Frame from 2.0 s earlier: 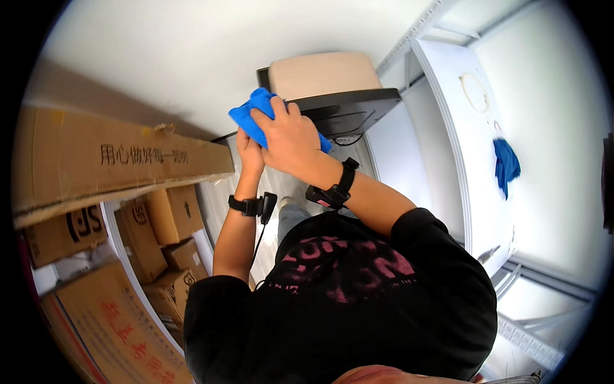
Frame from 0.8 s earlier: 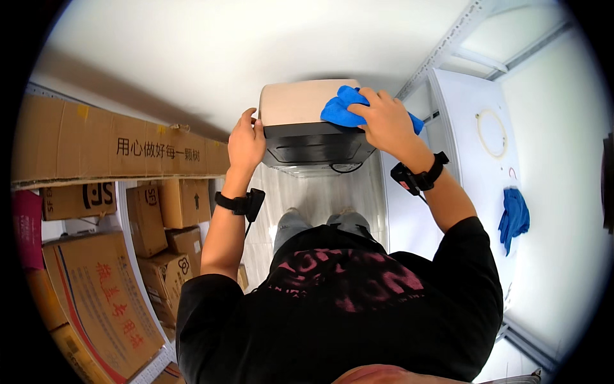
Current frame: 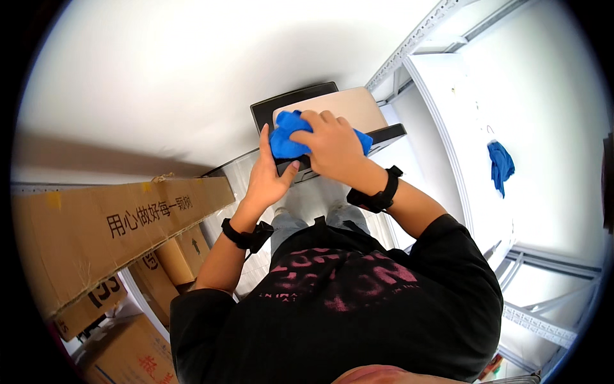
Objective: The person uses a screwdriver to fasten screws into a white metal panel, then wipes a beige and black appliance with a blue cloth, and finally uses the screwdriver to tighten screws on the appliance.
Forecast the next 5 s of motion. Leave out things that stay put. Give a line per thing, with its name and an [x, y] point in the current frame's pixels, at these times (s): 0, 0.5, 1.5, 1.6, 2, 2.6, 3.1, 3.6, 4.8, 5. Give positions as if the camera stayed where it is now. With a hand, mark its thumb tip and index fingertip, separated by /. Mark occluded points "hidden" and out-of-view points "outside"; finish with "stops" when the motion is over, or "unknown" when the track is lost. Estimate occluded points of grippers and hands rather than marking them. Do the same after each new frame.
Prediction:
blue microfiber cloth: [292, 135] [352, 95] [350, 103] [320, 114] [325, 125] [357, 135] [295, 176] [362, 145] [374, 134] [366, 142]
left hand: [294, 163]/[265, 126] [295, 159]/[274, 124] [301, 138]/[282, 113] [291, 138]/[277, 116] [263, 138]/[265, 128] [251, 143]/[261, 149] [276, 143]/[280, 150] [270, 137]/[272, 145] [366, 127]/[367, 110] [363, 126]/[367, 109]
right hand: [314, 150]/[299, 141] [356, 112]/[359, 95] [356, 126]/[358, 107] [330, 137]/[327, 120] [338, 150]/[331, 130] [355, 152]/[368, 140] [303, 188]/[292, 177] [361, 159]/[366, 140] [374, 148]/[379, 132] [367, 154]/[369, 138]

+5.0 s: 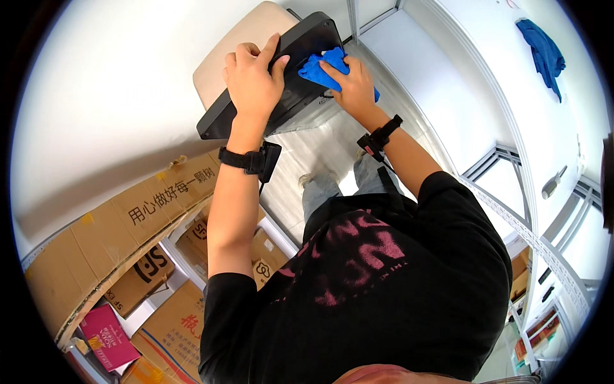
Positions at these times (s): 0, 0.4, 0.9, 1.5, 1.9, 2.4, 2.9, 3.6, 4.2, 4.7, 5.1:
blue microfiber cloth: [323, 69] [334, 78] [322, 35] [342, 75] [334, 83] [326, 95] [299, 117] [295, 111] [272, 127] [277, 100] [283, 93]
left hand: [286, 57]/[278, 37] [286, 46]/[282, 27] [289, 55]/[284, 37] [287, 48]/[283, 29] [269, 67]/[260, 45] [260, 145]/[242, 131] [269, 133]/[261, 128] [267, 134]/[259, 126] [269, 133]/[260, 125] [267, 135]/[257, 126] [267, 139]/[256, 129]
right hand: [336, 83]/[322, 64] [344, 93]/[333, 76] [337, 53]/[323, 32] [351, 85]/[342, 70] [345, 96]/[335, 79] [334, 106]/[325, 90] [307, 128]/[297, 112] [305, 119]/[294, 105] [281, 136]/[271, 122] [284, 112]/[275, 92] [290, 104]/[277, 86]

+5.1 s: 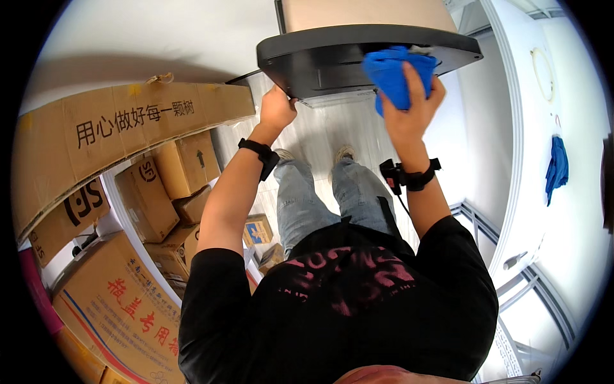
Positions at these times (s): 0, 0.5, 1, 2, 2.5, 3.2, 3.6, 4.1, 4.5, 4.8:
blue microfiber cloth: [395, 73] [290, 92] [317, 97] [348, 105] [362, 108] [358, 108] [358, 107] [340, 106] [363, 102] [369, 101]
left hand: [292, 100]/[287, 82] [298, 99]/[294, 76] [304, 93]/[297, 81] [317, 106]/[318, 105] [316, 111]/[322, 111] [317, 114]/[321, 110] [325, 113]/[337, 108] [327, 107]/[340, 104] stops
right hand: [386, 88]/[403, 63] [307, 101]/[285, 92] [317, 94]/[303, 101] [355, 110]/[352, 108] [365, 114]/[365, 109] [363, 116]/[362, 110] [364, 115]/[364, 109] [345, 114]/[343, 108] [367, 108]/[367, 104] [371, 106]/[375, 102]

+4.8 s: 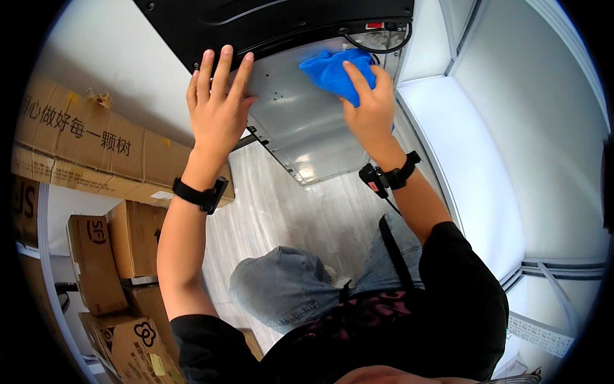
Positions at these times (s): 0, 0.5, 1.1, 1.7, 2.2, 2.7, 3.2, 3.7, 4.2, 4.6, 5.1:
blue microfiber cloth: [338, 73] [263, 114] [312, 112] [368, 99] [374, 100] [350, 108] [284, 139] [297, 146] [337, 117] [366, 110] [362, 116]
left hand: [249, 99]/[254, 58] [225, 95]/[245, 63] [237, 88]/[248, 54] [293, 110]/[322, 84] [291, 110]/[319, 87] [287, 120]/[307, 97] [259, 131]/[252, 131] [258, 123]/[255, 126] [281, 120]/[274, 106] [295, 126]/[295, 92] [296, 126]/[295, 93]
right hand: [349, 92]/[347, 65] [286, 120]/[264, 107] [331, 125]/[314, 108] [375, 115]/[376, 93] [381, 115]/[379, 93] [357, 124]/[351, 103] [298, 144]/[280, 138] [308, 149]/[292, 144] [347, 129]/[340, 113] [369, 125]/[374, 105] [368, 129]/[370, 109]

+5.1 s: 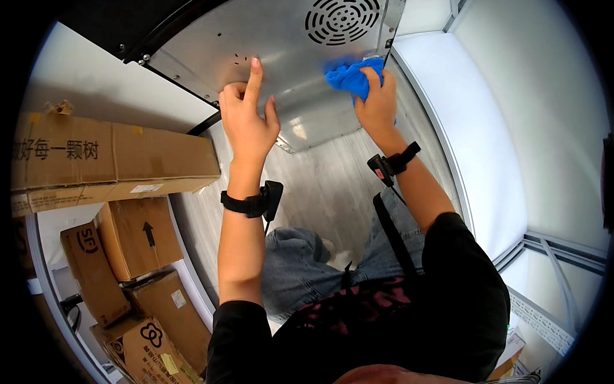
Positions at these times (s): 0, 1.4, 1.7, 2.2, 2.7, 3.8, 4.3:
blue microfiber cloth: [352, 77] [337, 88] [335, 76] [259, 79] [270, 114] [344, 110] [299, 130]
left hand: [268, 99]/[259, 59] [263, 119]/[254, 101] [268, 116]/[258, 99] [257, 125]/[246, 106] [246, 130]/[244, 122] [278, 117]/[279, 110] [275, 120]/[279, 115]
right hand: [361, 92]/[362, 69] [340, 100]/[345, 79] [335, 91]/[344, 67] [275, 95]/[258, 72] [285, 122]/[267, 109] [343, 114]/[353, 98] [299, 137]/[307, 119]

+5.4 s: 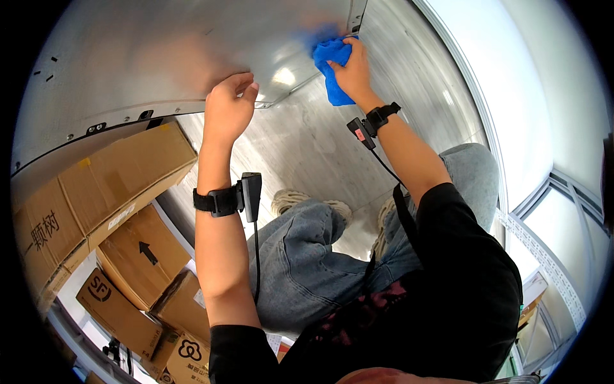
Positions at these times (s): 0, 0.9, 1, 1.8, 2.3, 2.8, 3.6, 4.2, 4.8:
blue microfiber cloth: [332, 64] [335, 67] [343, 63] [310, 90] [264, 109] [311, 83] [321, 55] [339, 49] [332, 30]
right hand: [330, 61]/[346, 39] [333, 65]/[345, 44] [340, 60]/[354, 40] [307, 86]/[320, 68] [255, 110]/[274, 86] [311, 72]/[331, 60] [320, 41]/[346, 24] [333, 43]/[357, 20] [326, 35]/outside

